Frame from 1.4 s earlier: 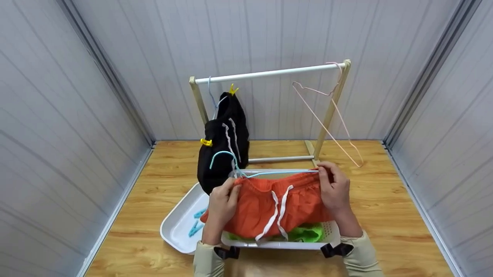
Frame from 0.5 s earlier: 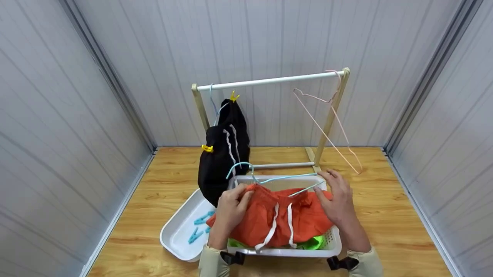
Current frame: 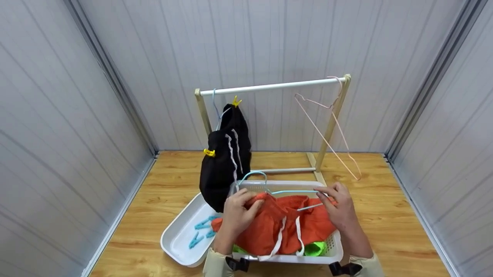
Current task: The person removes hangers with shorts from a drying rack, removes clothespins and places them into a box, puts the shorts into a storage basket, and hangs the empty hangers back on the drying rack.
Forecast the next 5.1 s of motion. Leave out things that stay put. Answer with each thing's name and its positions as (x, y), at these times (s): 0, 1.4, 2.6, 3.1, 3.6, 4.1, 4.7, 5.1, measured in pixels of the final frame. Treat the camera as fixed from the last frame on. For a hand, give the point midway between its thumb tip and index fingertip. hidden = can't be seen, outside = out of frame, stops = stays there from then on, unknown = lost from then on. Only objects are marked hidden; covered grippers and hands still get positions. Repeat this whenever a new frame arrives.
orange shorts with white drawstring: (280, 223) (286, 222) (294, 219) (291, 217) (292, 216) (287, 217) stops
teal wire hanger: (276, 195) (299, 197) (309, 181) (303, 175) (307, 163) (310, 144) (306, 118) (307, 123)
left hand: (260, 197) (246, 198) (246, 224) (247, 231) (244, 217) (233, 212) (230, 216) (231, 218)
right hand: (314, 190) (352, 196) (363, 196) (356, 196) (359, 192) (359, 174) (345, 141) (338, 145)

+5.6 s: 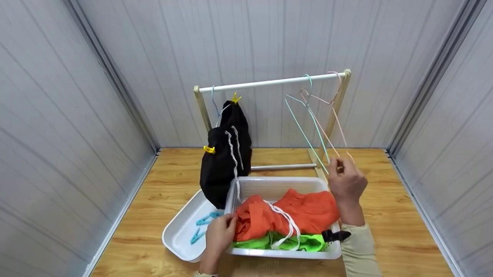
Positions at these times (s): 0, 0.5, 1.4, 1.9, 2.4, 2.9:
left hand: (234, 217) (235, 217) (222, 214) (203, 205) (187, 184) (190, 139)
right hand: (332, 159) (315, 202) (295, 209) (275, 193) (256, 181) (226, 174)

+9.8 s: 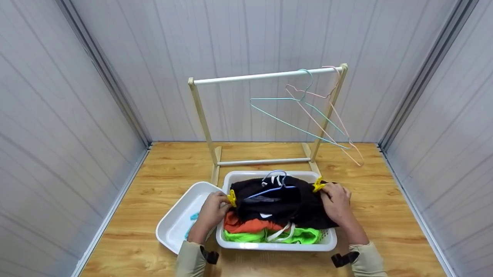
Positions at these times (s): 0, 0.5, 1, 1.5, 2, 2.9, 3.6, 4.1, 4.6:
yellow clothespin: (232, 198) (232, 198) (232, 198) (232, 202) (221, 198) (202, 202) (200, 224) stops
left hand: (230, 203) (230, 196) (229, 199) (226, 200) (217, 196) (199, 198) (203, 201) (207, 199) (223, 200)

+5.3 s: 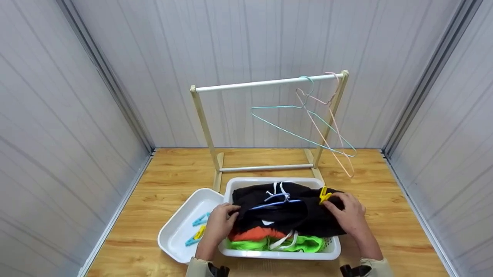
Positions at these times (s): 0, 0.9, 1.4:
blue wire hanger: (283, 202) (277, 202) (261, 193)
yellow clothespin: (324, 195) (320, 195) (302, 183)
right hand: (326, 197) (344, 195) (342, 182)

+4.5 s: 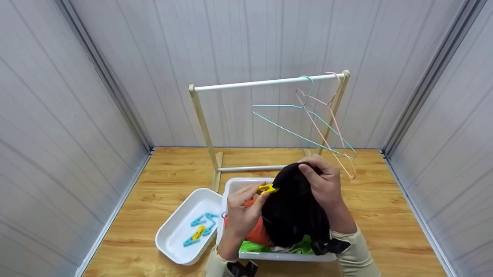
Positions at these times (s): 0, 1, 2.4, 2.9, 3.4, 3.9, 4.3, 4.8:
black shorts with white drawstring: (296, 206) (295, 206) (298, 206) (299, 206) (304, 203) (309, 195) (305, 193) (299, 194)
blue wire hanger: hidden (254, 208) (256, 207) (256, 206) (260, 199) (266, 181) (270, 174) (270, 171)
yellow clothespin: (267, 189) (244, 186) (201, 204) (208, 218) (208, 218) (208, 218) (208, 218) hidden
left hand: (265, 187) (239, 185) (198, 200) (203, 203) (216, 207) (231, 205) (241, 208) (237, 205)
right hand: (296, 164) (300, 162) (307, 161) (309, 161) (329, 155) (368, 145) (378, 142) (369, 148)

